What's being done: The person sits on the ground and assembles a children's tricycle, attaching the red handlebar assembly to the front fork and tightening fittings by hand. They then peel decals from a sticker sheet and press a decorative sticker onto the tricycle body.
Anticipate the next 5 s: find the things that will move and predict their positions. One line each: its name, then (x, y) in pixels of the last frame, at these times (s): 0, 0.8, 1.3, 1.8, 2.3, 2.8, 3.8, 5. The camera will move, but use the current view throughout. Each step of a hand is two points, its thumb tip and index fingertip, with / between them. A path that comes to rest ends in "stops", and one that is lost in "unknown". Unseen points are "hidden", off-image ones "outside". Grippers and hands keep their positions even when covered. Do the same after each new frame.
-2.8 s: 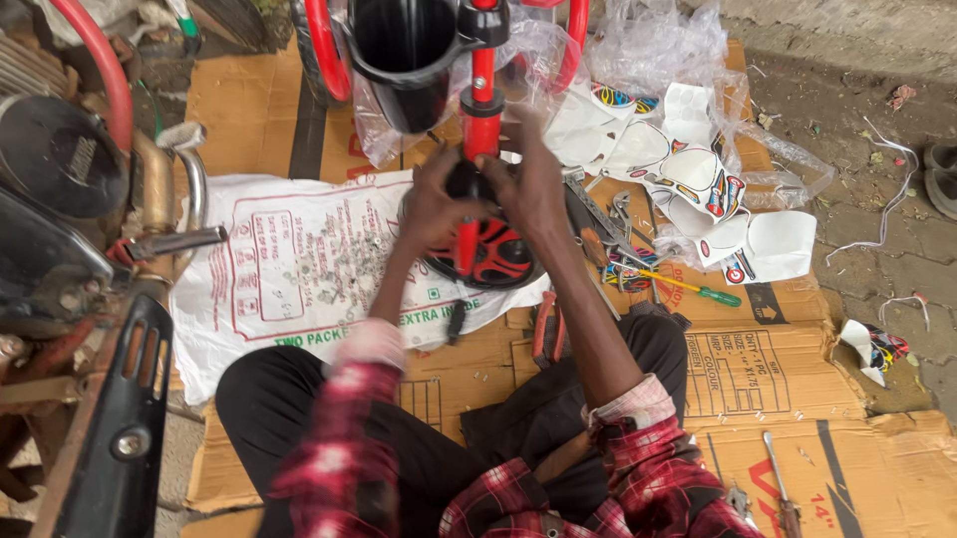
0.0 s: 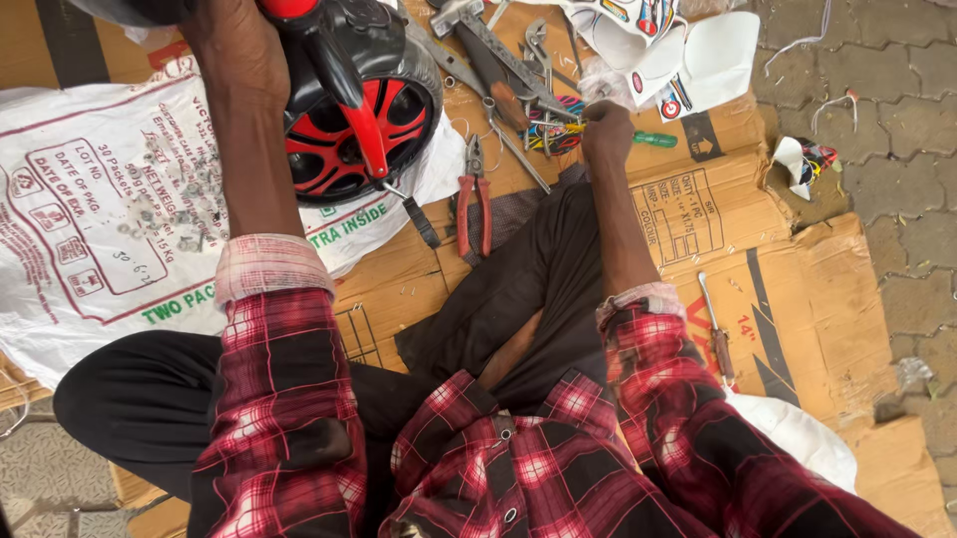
Y-shaped socket wrench: (565, 117) (626, 79) outside outside outside outside outside outside
right hand: (589, 112)/(582, 102) (605, 45)/(632, 36) outside outside outside (367, 18)/outside (375, 22)/outside outside

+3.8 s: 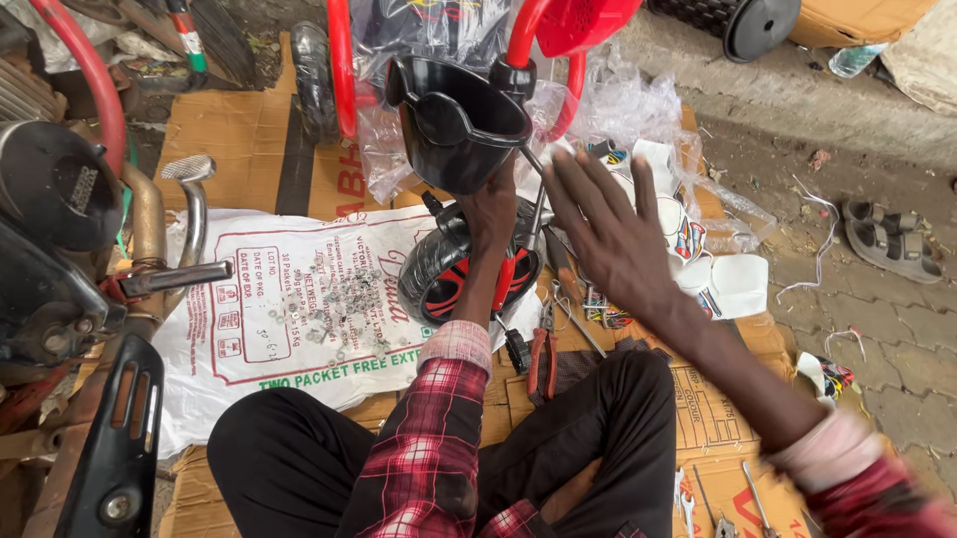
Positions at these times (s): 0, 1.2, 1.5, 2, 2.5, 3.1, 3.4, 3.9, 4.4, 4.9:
Y-shaped socket wrench: (541, 179) (532, 187) (533, 176) (548, 175) (537, 197) (526, 160) (548, 179) (543, 179) (531, 189) (539, 168)
left hand: (511, 155)/(500, 137) (513, 154)/(510, 146) (524, 174)/(513, 149) (501, 156)/(496, 137) (509, 160)/(512, 144) (513, 165)/(502, 144) (501, 159)/(498, 136) (505, 165)/(509, 145) (504, 170)/(502, 154) (506, 155)/(506, 156)
right hand: (560, 221)/(547, 175) (549, 199)/(539, 164) (540, 180)/(537, 155) (558, 196)/(576, 165) (554, 170)/(547, 142) (545, 165)/(534, 166) (563, 204)/(555, 173) (567, 165)/(576, 145) (518, 194)/(549, 147) (536, 173)/(540, 171)

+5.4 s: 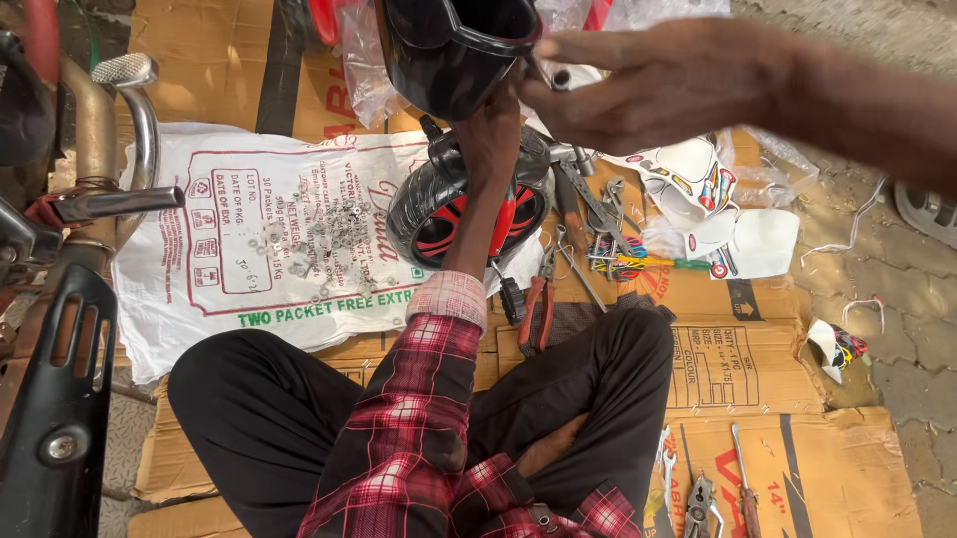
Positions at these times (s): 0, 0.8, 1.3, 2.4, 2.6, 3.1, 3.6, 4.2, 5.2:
red and black tricycle: (481, 87) (475, 117) (484, 88) (480, 82) (482, 78) (485, 83) (493, 67) (485, 79) (403, 48)
Y-shaped socket wrench: (550, 82) (533, 141) (553, 92) (555, 97) (577, 84) (603, 193) (589, 225) (575, 257) (575, 257)
left hand: (509, 72)/(506, 62) (526, 101)/(503, 73) (530, 96)/(519, 69) (513, 83)/(511, 77) (508, 71)/(508, 68) (529, 80)/(513, 58) (461, 114)/(419, 60) outside (382, 157)/(354, 157)
right hand: (596, 84)/(569, 84) (540, 118)/(567, 86) (548, 84)/(551, 109) (532, 82)/(527, 119) (570, 49)/(535, 95) (579, 193)/(591, 198) (547, 214)/(558, 200) (467, 254)/(466, 254) (436, 232)/(467, 195)

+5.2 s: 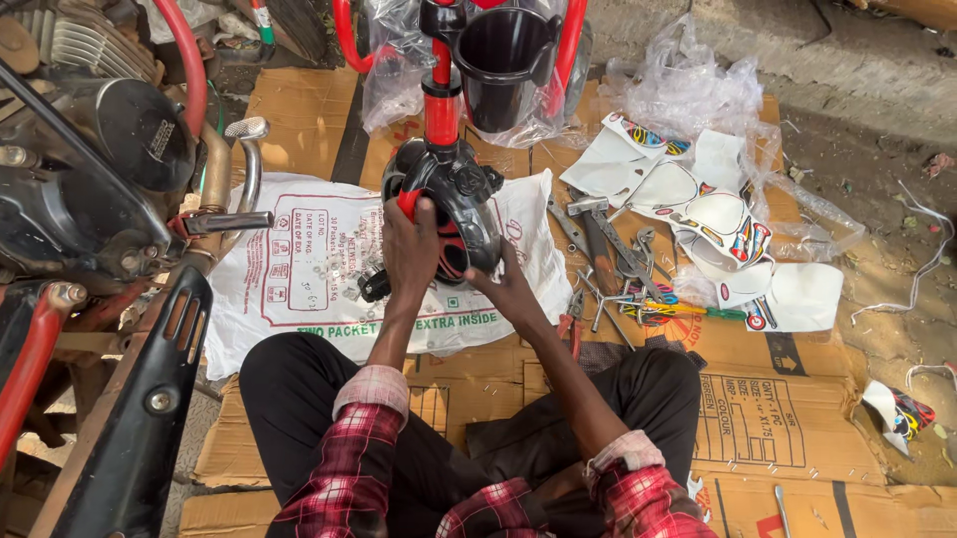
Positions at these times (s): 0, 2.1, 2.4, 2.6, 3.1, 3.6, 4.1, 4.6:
red and black tricycle: (449, 117) (530, 179) (537, 173) (534, 162) (526, 173) (526, 171) (533, 170) (549, 170)
left hand: (426, 200)/(405, 202) (542, 238)/(482, 189) (539, 244)/(483, 189) (541, 242)/(484, 186) (540, 243)/(483, 190) (440, 155)/(464, 148) (566, 85)/(576, 77) (579, 90)/(574, 91)

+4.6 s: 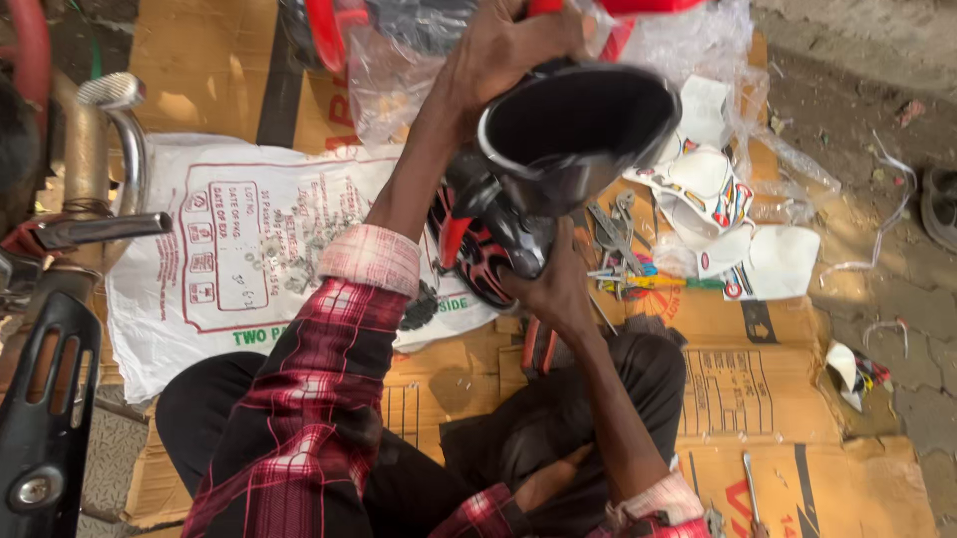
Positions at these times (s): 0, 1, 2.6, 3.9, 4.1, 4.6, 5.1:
red and black tricycle: (531, 142) (514, 162) (497, 204) (468, 200) (468, 200) (468, 200) (457, 200)
left hand: (577, 44)/(570, 45) (548, 65)/(543, 66) (380, 166)/(384, 175) (416, 307)/(410, 307) (419, 302)/(411, 304) (500, 343)/(453, 281) (490, 297)/(446, 266)
right hand: (502, 275)/(546, 205) (471, 274)/(540, 213) (470, 323)/(514, 280) (692, 276)/(707, 268) (673, 287)/(672, 262) (669, 294)/(674, 274) (656, 295)/(655, 276)

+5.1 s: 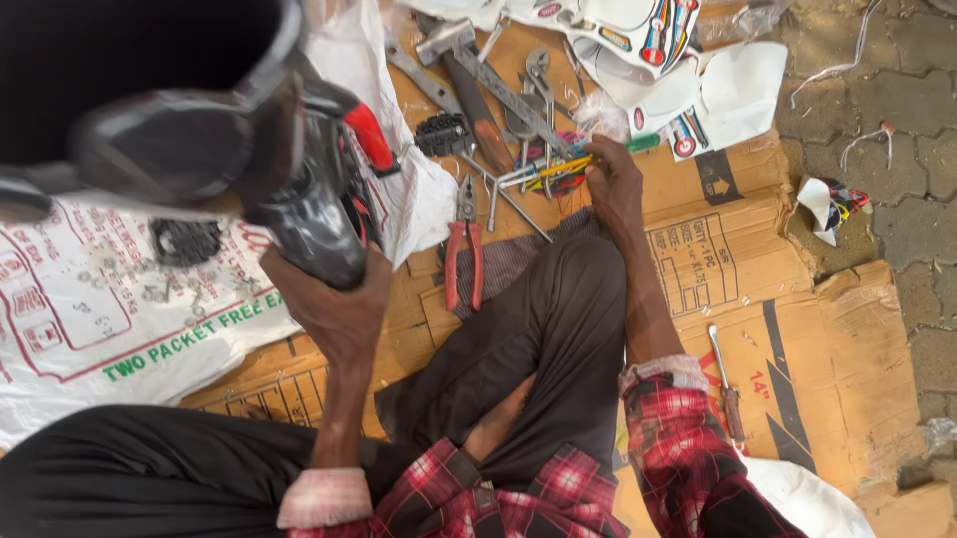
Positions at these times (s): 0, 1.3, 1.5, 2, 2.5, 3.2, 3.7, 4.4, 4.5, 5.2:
red and black tricycle: (239, 149) (229, 117) (227, 112) (213, 101) (226, 113) (295, 175) (301, 153) (282, 54) (286, 50) (88, 123)
white sticker sheet with round logos: (728, 102) (708, 125) (708, 128) (686, 126) stops
curled sticker sheet with colorful decals: (640, 33) (640, 33) (640, 33) outside hidden hidden hidden outside outside hidden
left hand: (369, 248)/(292, 230) (350, 235)/(277, 211) (355, 237)/(277, 205) (359, 232)/(271, 194) (350, 237)/(267, 203) (309, 239)/(220, 220) (359, 175)/(246, 174) (416, 185)/(302, 173) (400, 176)/(312, 163) (188, 210)/(79, 183)
right hand: (593, 171)/(588, 148) (654, 134)/(665, 141) (617, 103)/(690, 73) outside (593, 139)/(636, 85) (717, 328)/(715, 323) (580, 249)/(582, 243) (560, 240)/(565, 232) (563, 240)/(568, 234) (560, 250)/(562, 242)

